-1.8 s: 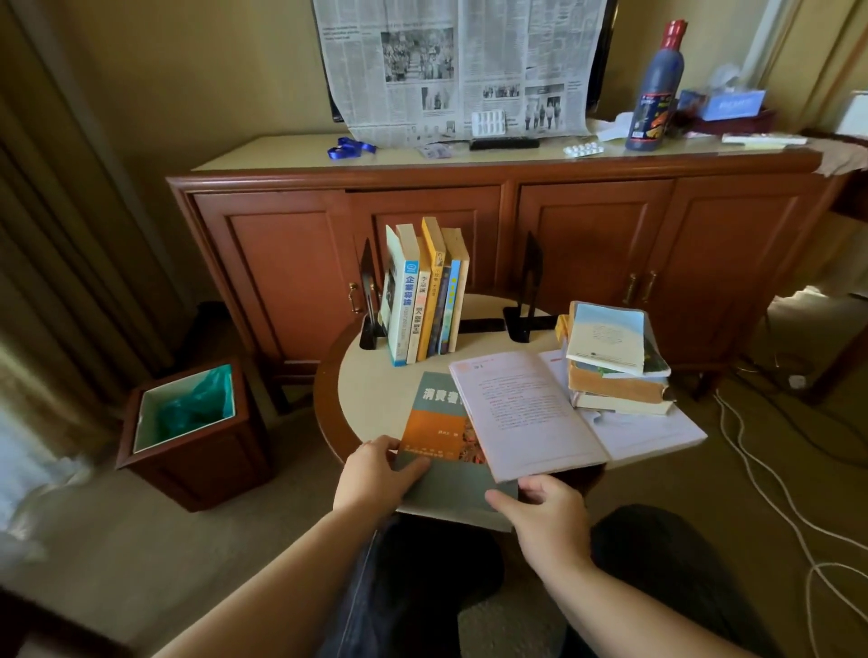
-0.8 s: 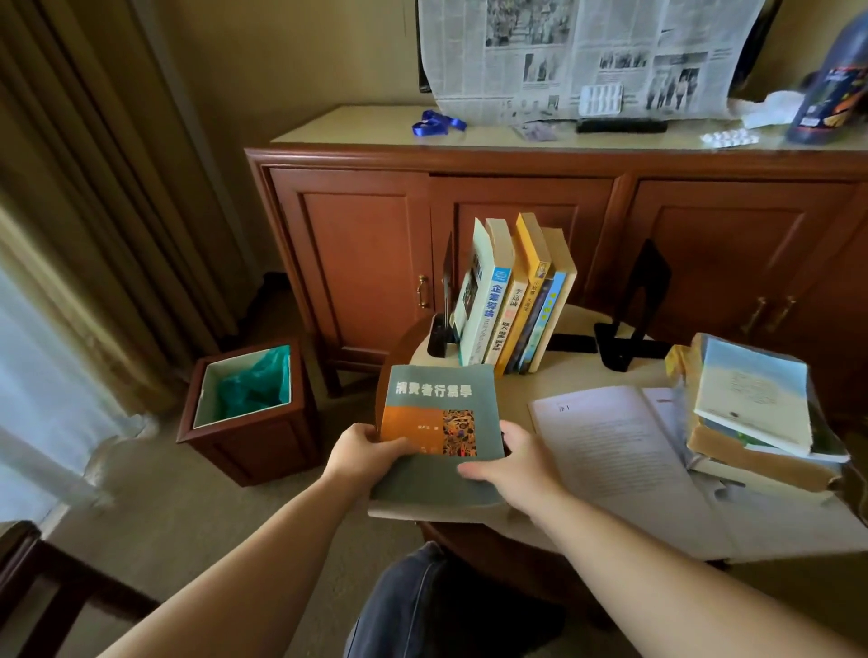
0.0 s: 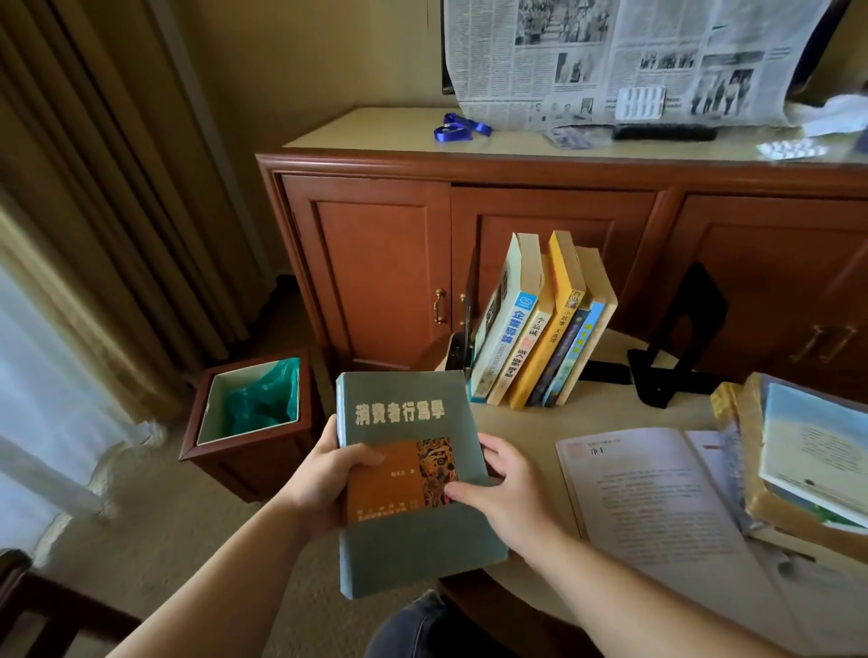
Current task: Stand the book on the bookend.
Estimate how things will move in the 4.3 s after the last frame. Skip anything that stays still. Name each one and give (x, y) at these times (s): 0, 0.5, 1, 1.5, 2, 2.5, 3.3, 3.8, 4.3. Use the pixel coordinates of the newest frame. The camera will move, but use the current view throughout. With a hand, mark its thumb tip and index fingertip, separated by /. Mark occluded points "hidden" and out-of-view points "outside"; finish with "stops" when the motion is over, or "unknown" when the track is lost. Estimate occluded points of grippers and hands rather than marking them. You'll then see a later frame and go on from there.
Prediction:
thick gray-green book with orange band: (414, 478) (421, 430) (435, 431) (437, 432) (460, 362) (446, 362) (470, 294) (469, 273) (461, 246)
left hand: (384, 462)/(374, 418) (403, 411)/(380, 368) (418, 412)/(391, 370) (419, 412)/(392, 374) (453, 354)/(436, 300) (431, 358)/(427, 297) (458, 282)/(431, 243) (455, 267)/(421, 228) (451, 254)/(410, 217)
right hand: (442, 485)/(468, 433) (502, 330)/(502, 317) (499, 317)/(537, 288) (543, 299)/(540, 278) (537, 304)/(538, 286) (544, 310)/(550, 283) (546, 309)/(551, 282) (546, 317)/(550, 301) (542, 311)/(539, 315)

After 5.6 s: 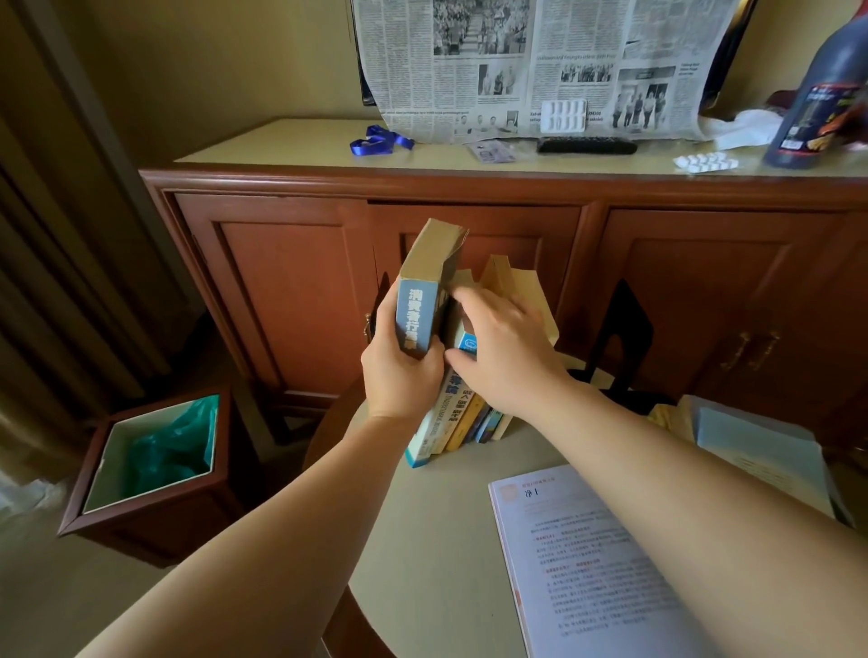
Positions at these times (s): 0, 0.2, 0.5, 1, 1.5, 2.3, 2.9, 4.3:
thick gray-green book with orange band: (426, 298) (426, 304) (432, 327) (406, 337) (387, 356) (381, 284) (396, 330) (397, 352)
left hand: (431, 338)/(401, 281) (435, 344)/(405, 287) (434, 401)/(436, 322) (413, 407)/(391, 297) (400, 426)/(389, 375) (372, 355)/(361, 311) (405, 377)/(396, 347) (416, 387)/(429, 283)
right hand: (448, 345)/(450, 291) (444, 349)/(446, 260) (454, 341)/(439, 271) (435, 340)/(401, 279) (433, 361)/(402, 321) (449, 342)/(428, 303) (442, 349)/(400, 305) (430, 362)/(431, 315)

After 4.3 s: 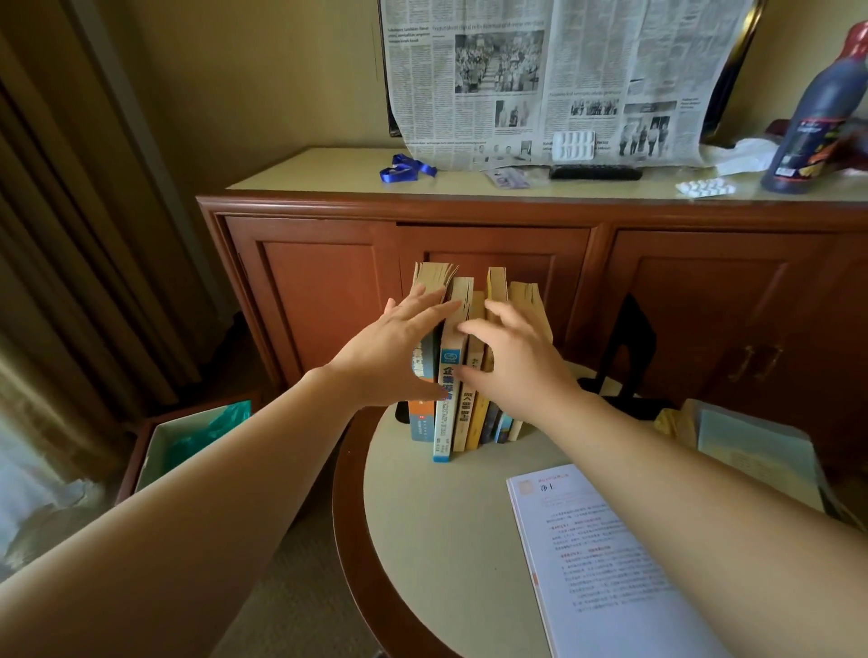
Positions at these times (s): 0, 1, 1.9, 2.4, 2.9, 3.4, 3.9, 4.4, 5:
small light blue and white booklet: (759, 452) (759, 452) (747, 484) (588, 497) (451, 520) (439, 519) stops
worn blue-gray dictionary: hidden (831, 510) (831, 510) (831, 510) (831, 510) (831, 510) (814, 501) (725, 536) (624, 562)
left hand: (443, 386)/(455, 295) (467, 433)/(461, 354) (719, 479)/(701, 481) (558, 536)/(568, 513) (440, 525)/(415, 502) (704, 501)/(663, 476) (737, 514)/(740, 484) (645, 548)/(657, 521) (595, 543)/(554, 522)
right hand: (457, 363)/(457, 322) (539, 456)/(530, 409) (788, 522)/(798, 540) (662, 543)/(667, 520) (679, 564)/(692, 581) (835, 538)/outside (791, 511)/(791, 490) (707, 537)/(710, 513) (630, 538)/(663, 523)

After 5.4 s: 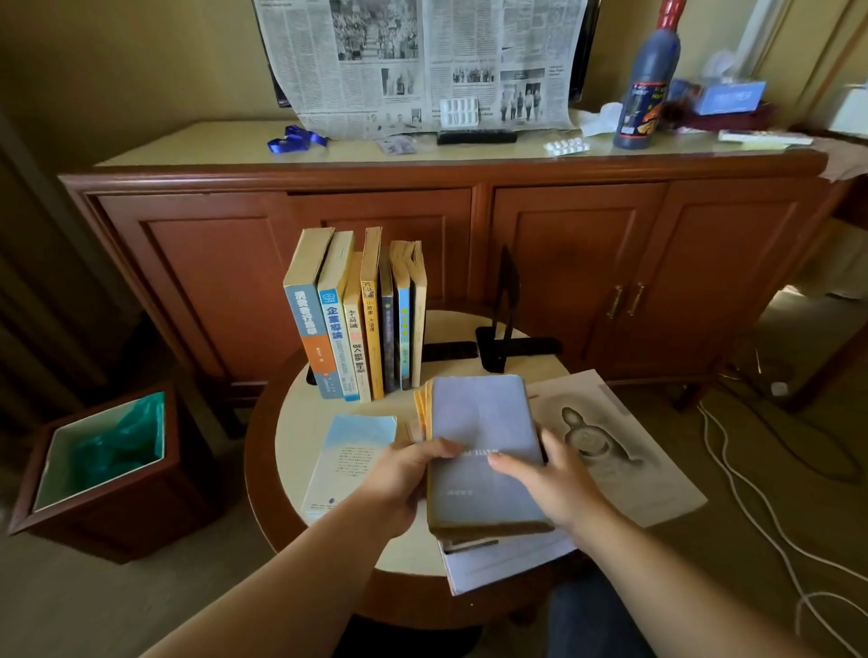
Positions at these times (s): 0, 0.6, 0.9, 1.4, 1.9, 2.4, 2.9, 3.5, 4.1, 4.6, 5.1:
worn blue-gray dictionary: (483, 452) (440, 443) (335, 448) (294, 459) (316, 463) (341, 483) (341, 483) (341, 483) (341, 483) (341, 470) (468, 458)
yellow and brown illustrated book: (481, 543) (377, 393) (281, 403) (314, 476) (343, 540) hidden hidden hidden (367, 537) (357, 535) (473, 526)
large orange book with black Chinese title: (590, 468) (590, 468) (590, 468) (590, 468) (590, 468) (590, 468) (554, 458) (587, 439) (595, 436) stops
left hand: (464, 457)/(456, 446) (433, 452)/(421, 399) (346, 446)/(338, 391) (318, 459)/(315, 426) (343, 442)/(315, 376) (441, 512)/(436, 441) (441, 508)/(426, 422) (441, 505)/(423, 423) (347, 439)/(331, 399) (331, 451)/(313, 446) (456, 448)/(438, 432)
right hand: (489, 456)/(502, 434) (460, 454)/(471, 425) (370, 449)/(390, 421) (325, 463)/(362, 420) (373, 441)/(406, 403) (482, 590)/(487, 486) (522, 526)/(516, 481) (636, 487)/(709, 445) (552, 478)/(576, 451) (380, 447)/(413, 437) (487, 473)/(490, 455)

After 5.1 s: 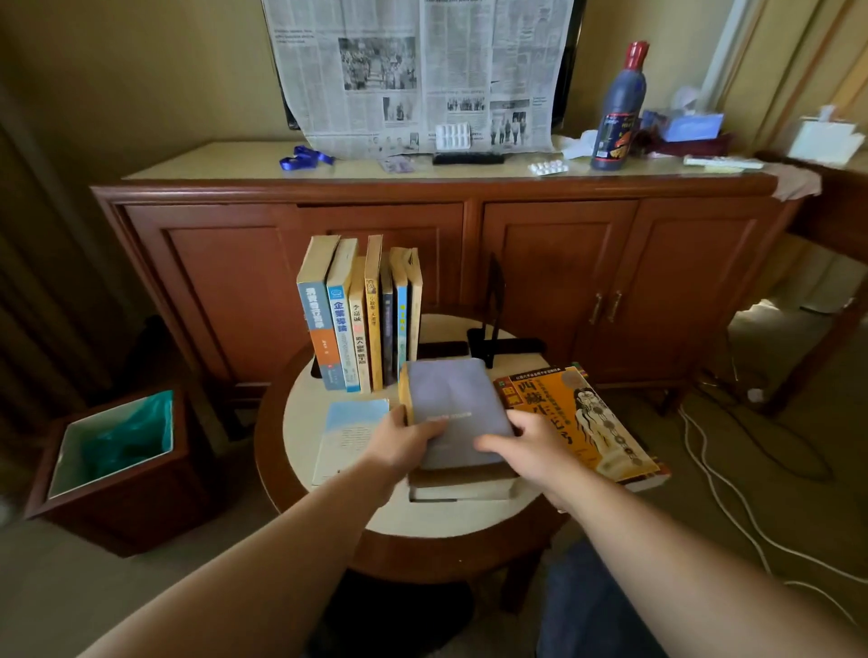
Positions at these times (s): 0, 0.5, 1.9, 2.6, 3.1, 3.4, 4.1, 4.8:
small light blue and white booklet: (349, 434) (355, 438) (446, 330) (415, 306) (403, 315) (401, 335) (405, 326) (405, 326)
small dark green Buddha booklet: hidden hidden (353, 450) (353, 450) (353, 450) (353, 450) (355, 451) (362, 385)
worn blue-gray dictionary: (456, 418) (457, 427) (466, 441) stops
left hand: (447, 422)/(431, 412) (363, 450)/(317, 444) (394, 313)/(401, 294) (376, 299)/(396, 282) (372, 300)/(390, 283) (377, 305)/(390, 283) (364, 432)/(343, 425) (360, 385)/(348, 374)
right hand: (474, 443)/(477, 429) (455, 423)/(484, 386) (460, 329)/(463, 343) (423, 322)/(434, 326) (406, 323)/(409, 293) (398, 340)/(398, 313) (402, 371)/(403, 348) (368, 371)/(387, 385)

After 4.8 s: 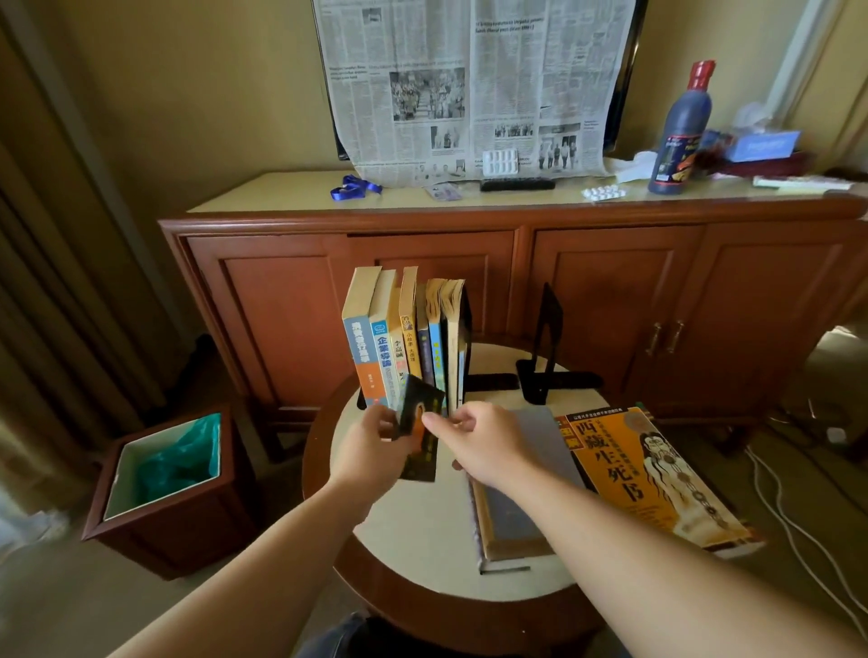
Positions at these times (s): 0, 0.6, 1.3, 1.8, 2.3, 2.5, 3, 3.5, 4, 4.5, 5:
small dark green Buddha booklet: (418, 429) (485, 381) (490, 348) (467, 345) (464, 372) stops
worn blue-gray dictionary: (522, 488) (522, 488) (522, 488) (522, 488) (522, 488) (522, 488) (522, 488) (522, 488) (495, 481) (402, 499) (408, 503)
left hand: (414, 427)/(402, 414) (461, 381)/(462, 358) (465, 328)/(456, 336) (448, 344)/(457, 308) (446, 344)/(458, 316) (444, 347)/(460, 313) (445, 343)/(464, 309) (465, 396)/(472, 356) (479, 459)/(451, 435) (390, 475)/(360, 447) (404, 481)/(396, 437)
right hand: (425, 414)/(442, 428) (488, 376)/(498, 394) (491, 352)/(496, 361) (461, 354)/(475, 325) (463, 372)/(460, 344) (472, 376)/(459, 346) (461, 378)/(456, 359) (530, 419)/(535, 392) (513, 463)/(532, 434) (488, 495)/(493, 456) (546, 474)/(560, 445)

